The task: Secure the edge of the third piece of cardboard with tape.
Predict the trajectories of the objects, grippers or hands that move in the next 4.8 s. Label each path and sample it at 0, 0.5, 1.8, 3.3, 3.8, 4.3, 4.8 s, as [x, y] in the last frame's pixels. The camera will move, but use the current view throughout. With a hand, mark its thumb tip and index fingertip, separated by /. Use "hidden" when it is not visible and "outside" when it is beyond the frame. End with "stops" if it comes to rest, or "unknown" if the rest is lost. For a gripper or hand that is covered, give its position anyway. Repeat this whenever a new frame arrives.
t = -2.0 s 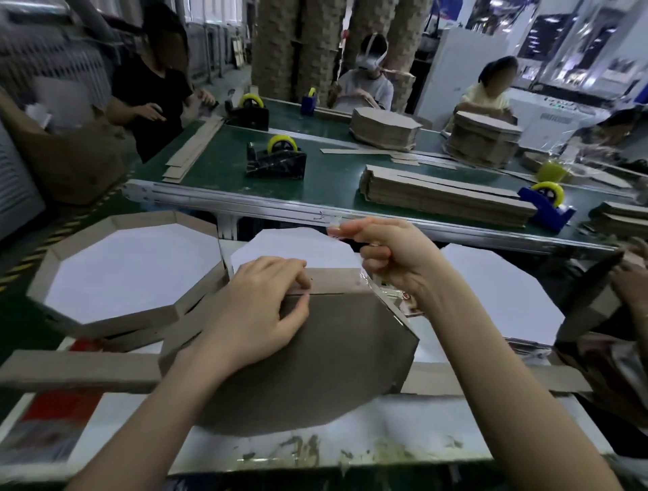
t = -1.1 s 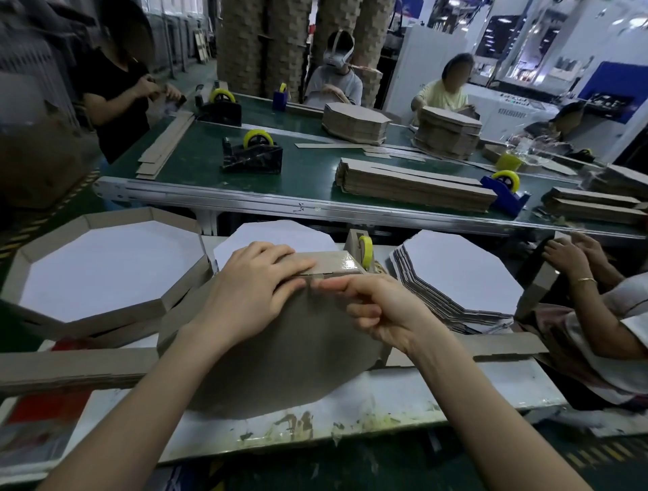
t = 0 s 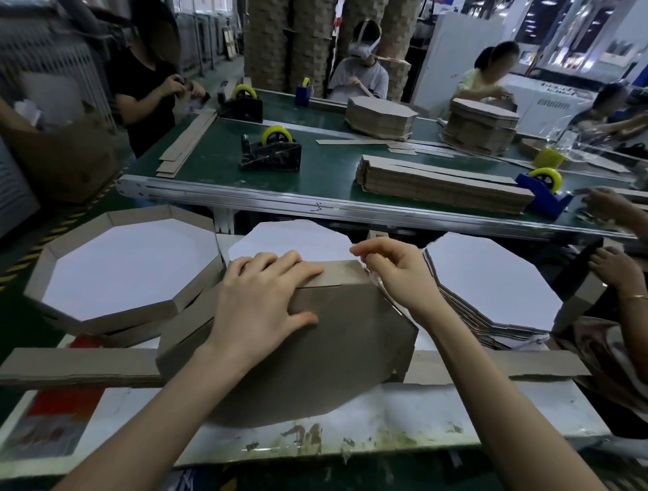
octagonal brown cardboard tray: [292, 342] [292, 339] [316, 350] [310, 328] [320, 308] [321, 310] [320, 314]
strip of clear tape: hidden hidden hidden hidden hidden [388, 283] [378, 268]
left hand: [322, 317]/[318, 270] [329, 309]/[316, 258] [337, 319]/[330, 279] [316, 297]/[326, 277] [322, 281]/[328, 263] stops
right hand: [372, 256]/[351, 252] [344, 252]/[334, 265] [352, 279]/[364, 295] [392, 271]/[394, 277] [385, 279]/[389, 281] [389, 276]/[391, 279] [393, 316]/[396, 319]

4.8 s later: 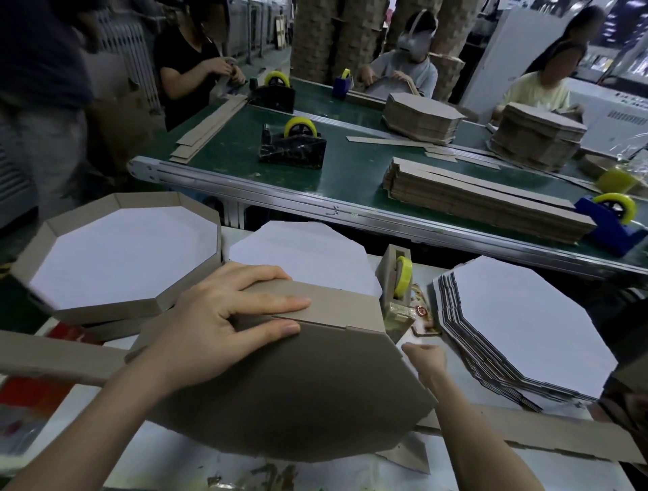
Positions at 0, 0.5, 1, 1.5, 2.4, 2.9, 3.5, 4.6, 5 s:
octagonal brown cardboard tray: [286, 371] [275, 381] [249, 404] [237, 414] [238, 422] [255, 404] [245, 410] [217, 419] [226, 417]
strip of clear tape: [389, 294] [372, 272] [308, 271] [291, 343] [300, 365] hidden hidden hidden hidden
left hand: [293, 327]/[308, 297] [297, 324]/[306, 301] [285, 338]/[288, 318] [275, 341]/[286, 294] [318, 352]/[324, 321] [309, 364]/[318, 308] [370, 411]/[377, 279] [217, 374]/[245, 303] [232, 370]/[268, 330]
right hand: [402, 349]/[405, 352] [369, 270]/[370, 264] [330, 277]/[321, 273] [327, 360]/[296, 365] [335, 384]/[295, 387] [386, 301]/[362, 286] [365, 326]/[370, 357] [284, 312]/[281, 324] [298, 311]/[302, 337]

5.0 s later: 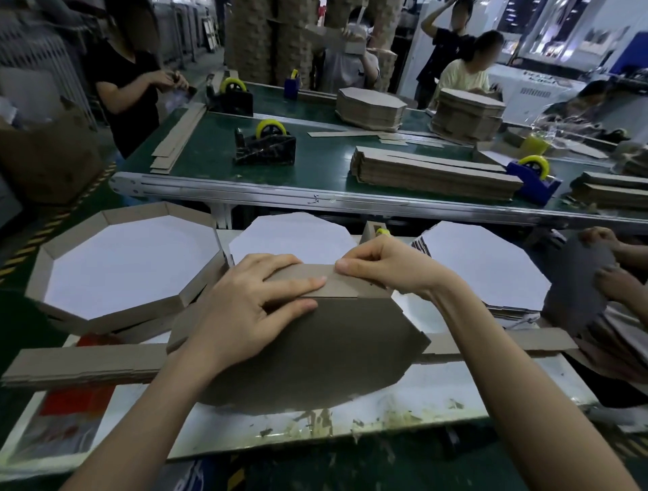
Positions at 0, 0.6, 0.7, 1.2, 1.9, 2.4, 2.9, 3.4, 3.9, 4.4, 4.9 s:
octagonal brown cardboard tray: [302, 338] [317, 309] [320, 303] [320, 294] [319, 296] [312, 319] [292, 342] [287, 348] [289, 343] [288, 339] [299, 339]
strip of clear tape: hidden hidden hidden [387, 270] [386, 294] [341, 212] [315, 262] [321, 293] [321, 290] [321, 285] hidden
left hand: [308, 297]/[321, 272] [316, 274]/[326, 258] [315, 270]/[325, 251] [315, 261]/[324, 240] [316, 260]/[324, 242] [313, 272]/[325, 258] [306, 283]/[299, 237] [302, 285]/[320, 258] [305, 284]/[326, 258] [333, 264]/[334, 261] [339, 287]/[335, 258]
right hand: [334, 260]/[337, 281] [387, 276]/[389, 277] [386, 281]/[389, 280] [388, 260]/[387, 264] [382, 298]/[380, 302] [347, 217]/[347, 211] [345, 277]/[320, 265] [347, 311]/[320, 296] [348, 309]/[321, 291] [343, 312]/[311, 298] [381, 292]/[375, 305]

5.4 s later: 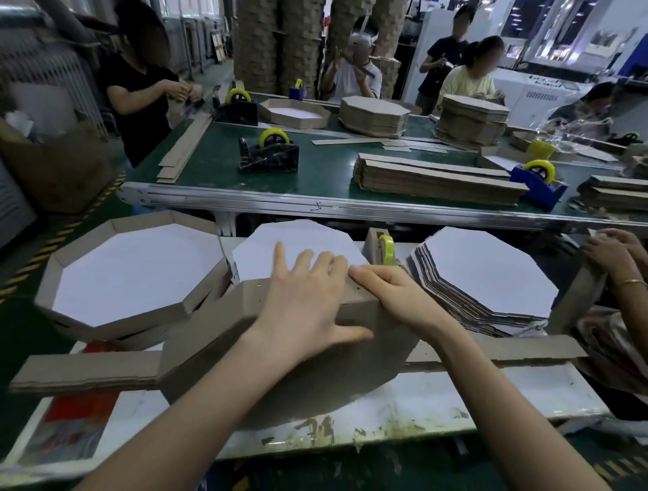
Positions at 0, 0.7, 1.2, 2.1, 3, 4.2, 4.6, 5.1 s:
octagonal brown cardboard tray: [292, 349] [297, 356] [283, 360] [297, 322] [308, 310] [281, 349] [272, 358] [270, 360]
strip of clear tape: hidden hidden hidden hidden [392, 279] [312, 214] [301, 282] [303, 297]
left hand: [374, 328]/[338, 264] [278, 336]/[252, 283] [288, 321]/[268, 256] [303, 290]/[309, 268] [306, 282]/[307, 248] [297, 291]/[292, 265] [287, 301]/[283, 249] [293, 289]/[311, 269]
right hand: [349, 266]/[344, 294] [325, 265]/[325, 272] [302, 281]/[303, 284] [390, 273]/[394, 275] [391, 290]/[391, 295] [328, 225]/[325, 219] [332, 296]/[307, 289] [332, 320]/[303, 315]

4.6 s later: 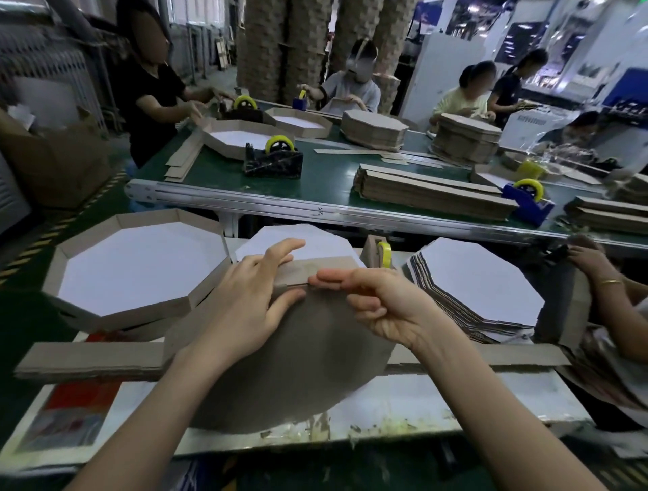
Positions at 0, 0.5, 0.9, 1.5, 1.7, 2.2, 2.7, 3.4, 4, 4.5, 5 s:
octagonal brown cardboard tray: [283, 344] [282, 345] [288, 344] [295, 343] [284, 340] [290, 345] [287, 347] [313, 343] [313, 340] [325, 314] [328, 301]
strip of clear tape: [313, 275] [313, 291] [330, 298] [331, 295] hidden hidden hidden hidden hidden hidden hidden
left hand: [299, 293]/[298, 244] [306, 281]/[322, 264] [340, 280]/[333, 268] [340, 275]/[332, 266] [323, 268]/[317, 258] [326, 292]/[311, 253] [363, 310]/[333, 263] [305, 312]/[283, 257] [329, 302]/[333, 276] [335, 276]/[336, 258] [326, 269]/[330, 247]
right hand: [340, 290]/[318, 282] [339, 313]/[313, 306] [355, 316]/[332, 323] [361, 292]/[365, 297] [356, 316]/[361, 327] [356, 266]/[345, 280] [358, 268]/[355, 289] [332, 272]/[329, 276] [345, 262]/[339, 264] [390, 276]/[389, 276] [385, 280]/[387, 279]

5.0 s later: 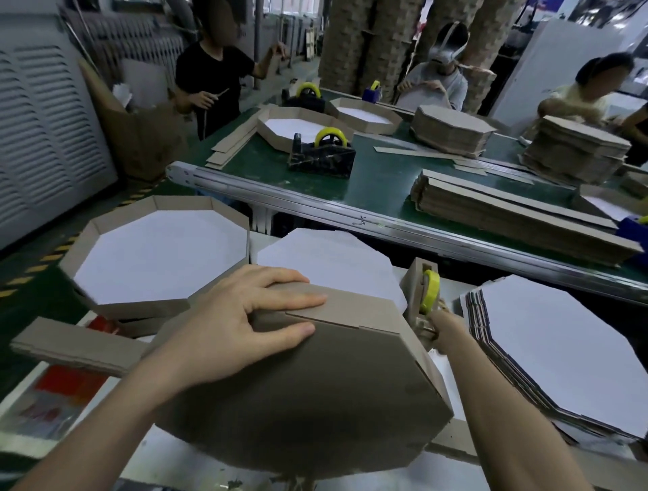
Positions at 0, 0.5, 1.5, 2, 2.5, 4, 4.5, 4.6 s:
octagonal brown cardboard tray: [302, 380] [300, 380] [288, 401] [266, 427] [249, 437] [261, 451] [277, 438] [279, 440]
strip of clear tape: hidden [429, 328] [399, 295] [344, 302] [325, 365] hidden hidden hidden
left hand: [310, 330]/[328, 293] [313, 328]/[330, 294] [307, 341]/[326, 306] [315, 361]/[305, 295] [303, 370]/[330, 324] [350, 395]/[344, 357] [350, 402]/[358, 309] [359, 409]/[355, 306]
right hand: [425, 320]/[428, 320] [431, 344]/[425, 356] [393, 297]/[418, 255] [374, 322]/[351, 304] [361, 403]/[333, 376] [439, 378]/[417, 405] [460, 330]/[447, 319] [449, 328]/[444, 323]

